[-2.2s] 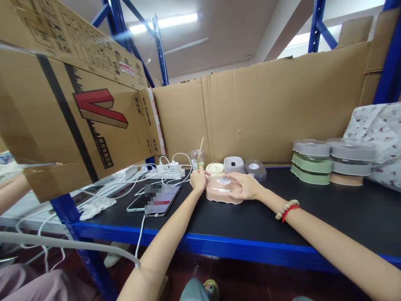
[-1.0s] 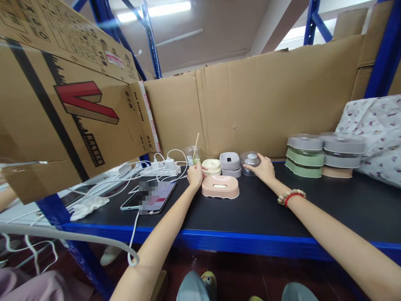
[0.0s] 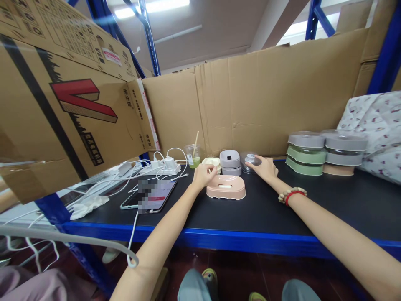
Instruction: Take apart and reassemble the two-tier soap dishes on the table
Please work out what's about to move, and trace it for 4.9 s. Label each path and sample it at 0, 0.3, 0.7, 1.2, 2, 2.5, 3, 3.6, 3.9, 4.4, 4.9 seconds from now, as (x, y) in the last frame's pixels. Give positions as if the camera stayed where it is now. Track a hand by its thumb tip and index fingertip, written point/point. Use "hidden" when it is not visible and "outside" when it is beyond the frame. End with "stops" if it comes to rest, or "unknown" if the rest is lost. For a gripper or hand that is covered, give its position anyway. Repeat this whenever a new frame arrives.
pink soap dish base: (226, 187) (226, 187) (226, 187) (220, 189) (218, 182) (219, 170) (223, 157) (220, 155) stops
cream soap dish drip tray: (226, 186) (226, 186) (226, 186) (219, 187) (217, 182) (219, 170) (223, 157) (218, 155) stops
left hand: (213, 169)/(214, 177) (213, 168)/(214, 176) (210, 167)/(211, 176) (203, 165)/(205, 174) (198, 162)/(205, 168) (198, 153)/(209, 161) (224, 163)/(221, 164) (213, 155)/(217, 158) (213, 154)/(216, 158) stops
right hand: (246, 162)/(253, 157) (246, 160)/(252, 157) (240, 160)/(240, 162) (217, 183)/(219, 184) (221, 195)/(216, 178) (220, 182)/(220, 166) (219, 171)/(225, 156) (219, 170)/(221, 154) stops

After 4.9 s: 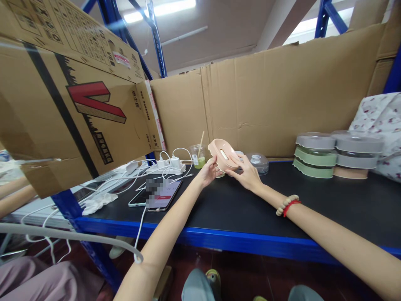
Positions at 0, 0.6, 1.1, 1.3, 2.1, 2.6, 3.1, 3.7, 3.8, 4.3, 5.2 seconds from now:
pink soap dish base: (225, 156) (224, 157) (227, 157) (233, 151) (240, 155) (238, 156) stops
cream soap dish drip tray: (224, 156) (220, 156) (216, 156) (215, 157) (212, 158) (213, 159) (215, 161) stops
left hand: (216, 156)/(221, 159) (222, 156)/(223, 158) (223, 157)/(222, 159) (213, 152)/(217, 156) (212, 154)/(215, 156) (216, 162)/(218, 162) (208, 161)/(211, 166) (208, 165)/(206, 160) (209, 167)/(209, 161) (210, 167)/(210, 162) (210, 168)/(212, 164)
right hand: (225, 169)/(227, 156) (226, 170)/(225, 158) (225, 171)/(227, 155) (228, 164)/(235, 153) (239, 160)/(243, 154) (239, 161)/(241, 150) (242, 163)/(240, 150) (242, 166)/(237, 156) (241, 166)/(237, 154) (239, 171)/(236, 157) unknown

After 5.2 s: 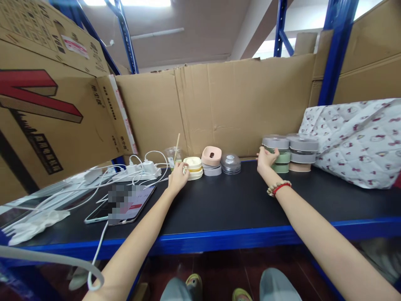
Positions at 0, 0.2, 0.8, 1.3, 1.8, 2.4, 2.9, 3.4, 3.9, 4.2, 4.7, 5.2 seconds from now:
gray soap dish base: (276, 144) (276, 144) (276, 143) (268, 142) (261, 135) (215, 175) (217, 176) (219, 176) (222, 176) (222, 176) (227, 179) (232, 182)
clear soap dish lid: (276, 138) (276, 138) (276, 137) (269, 136) (262, 128) (216, 168) (236, 150) (231, 156) (229, 159) (230, 160) (230, 159) (229, 157)
left hand: (185, 171)/(188, 167) (185, 171)/(188, 167) (214, 180)/(219, 179) (219, 186)/(224, 185) (219, 181)/(220, 174) (210, 165)/(206, 168) (211, 164)/(208, 170) (212, 165)/(209, 170) (218, 169)/(212, 171) (218, 168)/(212, 171) (223, 173)/(216, 173) (227, 178)/(219, 175)

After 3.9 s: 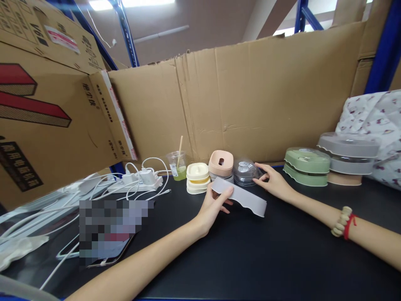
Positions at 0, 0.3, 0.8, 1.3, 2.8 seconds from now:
gray soap dish base: (239, 196) (240, 197) (248, 202) (255, 207) (245, 203)
left hand: (234, 186)/(224, 186) (234, 185)/(224, 186) (242, 194)/(230, 189) (247, 201)/(234, 192) (240, 210)/(230, 185)
right hand: (253, 179)/(249, 165) (252, 184)/(253, 166) (258, 178)/(251, 166) (261, 173)/(248, 166) (248, 216)/(232, 197)

